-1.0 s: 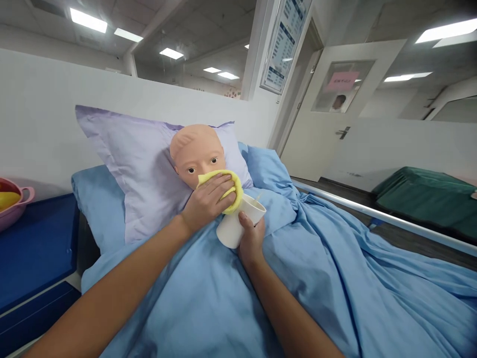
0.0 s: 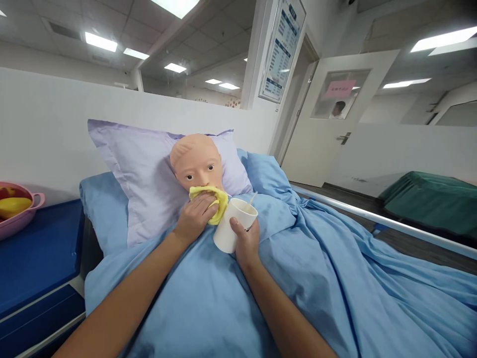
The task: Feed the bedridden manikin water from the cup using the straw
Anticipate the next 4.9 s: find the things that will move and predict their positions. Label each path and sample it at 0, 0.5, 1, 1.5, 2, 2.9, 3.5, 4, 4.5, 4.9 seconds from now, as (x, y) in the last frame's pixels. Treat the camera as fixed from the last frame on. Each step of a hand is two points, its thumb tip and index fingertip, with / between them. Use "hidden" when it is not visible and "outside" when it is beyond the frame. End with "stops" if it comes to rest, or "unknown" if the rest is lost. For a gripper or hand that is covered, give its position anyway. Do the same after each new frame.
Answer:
white cup with straw: (234, 225) (225, 231) (222, 233) (221, 232) (221, 233) (221, 232) (220, 232) (232, 227) stops
yellow cloth: (212, 201) (177, 213) (180, 217) (179, 217) (180, 219) (180, 218) (185, 220) (223, 195) (215, 198) (211, 206)
left hand: (213, 208)/(221, 206) (181, 214)/(169, 206) (182, 219)/(174, 207) (183, 219)/(175, 208) (184, 220)/(175, 208) (184, 220)/(175, 208) (187, 223)/(183, 210) (210, 199)/(225, 190) (216, 207)/(226, 202) (205, 211)/(222, 205)
right hand: (231, 217)/(237, 207) (217, 230)/(222, 214) (214, 228)/(217, 214) (214, 224)/(216, 215) (214, 224)/(216, 215) (213, 224)/(215, 215) (214, 226)/(217, 213) (233, 217)/(232, 207) (238, 212)/(232, 205) (234, 214)/(230, 205)

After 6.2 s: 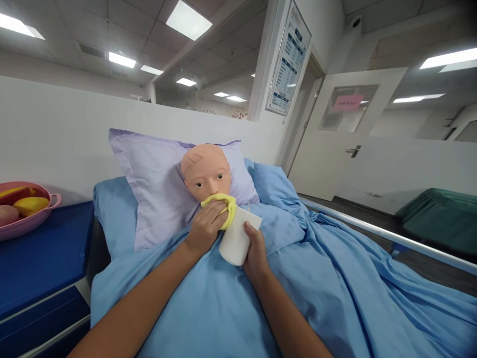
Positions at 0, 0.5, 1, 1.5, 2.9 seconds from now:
white cup with straw: (239, 236) (239, 237) (235, 238) (232, 238) (56, 232)
yellow cloth: (224, 208) (231, 202) (215, 215) (108, 241) (11, 257)
left hand: (222, 218)/(233, 211) (226, 210)/(238, 203) (210, 225)/(224, 218) (90, 247)/(98, 229) (4, 267)/(7, 253)
right hand: (242, 222)/(237, 213) (242, 221)/(237, 212) (238, 223)/(235, 216) (226, 228)/(227, 223) (24, 235)/(60, 218)

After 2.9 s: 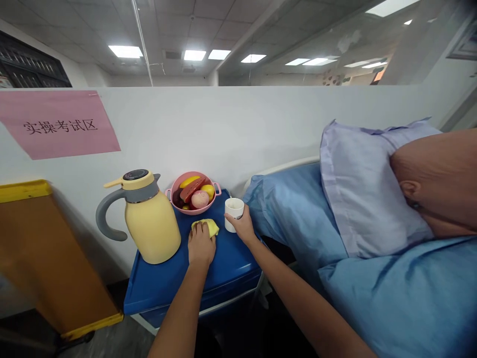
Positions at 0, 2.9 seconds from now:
left hand: (211, 234)/(207, 223) outside/(176, 347)
right hand: (226, 214)/(237, 202) (275, 317)/(272, 296)

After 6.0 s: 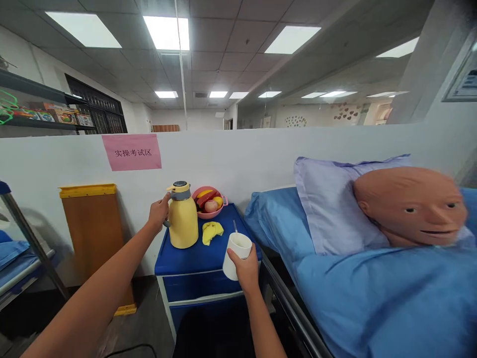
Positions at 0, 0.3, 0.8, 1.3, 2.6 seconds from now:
white cup with straw: (236, 256) (239, 277) (261, 297) (267, 317) (253, 308)
yellow thermos jug: hidden (192, 221) (187, 216) (167, 221) (168, 217)
right hand: (229, 250)/(239, 243) (235, 266)/(242, 256) (255, 297)/(264, 269) (258, 318)/(271, 277) (244, 306)/(257, 272)

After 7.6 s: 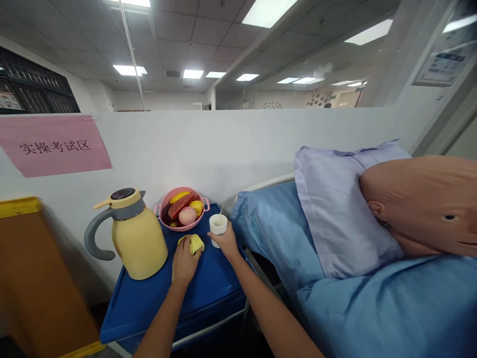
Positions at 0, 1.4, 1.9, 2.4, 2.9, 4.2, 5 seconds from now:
white cup with straw: (218, 230) outside outside outside outside outside outside
yellow cloth: (194, 244) (350, 244) outside outside outside (466, 275) (450, 274)
left hand: (198, 248)/(192, 235) (365, 246)/(332, 233) outside/(458, 208) outside outside (446, 279)/(437, 260) (440, 282)/(419, 259)
right hand: (209, 232)/(220, 218) outside outside outside outside outside outside

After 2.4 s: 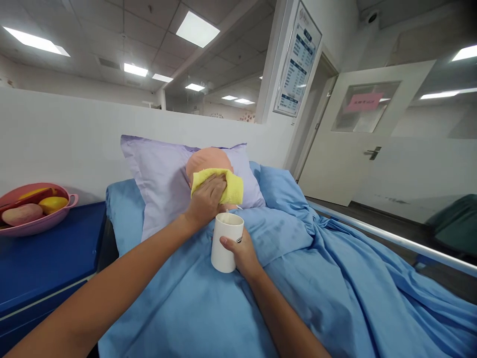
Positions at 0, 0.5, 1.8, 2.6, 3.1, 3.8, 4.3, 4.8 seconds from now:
white cup with straw: (227, 242) (226, 245) (225, 243) (225, 243) (225, 243) (224, 242) (242, 234) (247, 233)
yellow cloth: (221, 185) (214, 198) (192, 226) (195, 228) (196, 229) (197, 228) (206, 213) (220, 209)
left hand: (233, 206)/(229, 183) (216, 208)/(223, 191) (190, 232)/(184, 219) (195, 235)/(189, 222) (197, 234)/(190, 223) (197, 234)/(192, 224) (197, 220)/(204, 207) (228, 220)/(236, 211)
right hand: (218, 238)/(220, 225) (221, 236)/(222, 223) (217, 239)/(220, 225) (216, 238)/(219, 227) (215, 237)/(219, 226) (216, 238)/(219, 225) (237, 227)/(239, 215) (247, 222)/(248, 215)

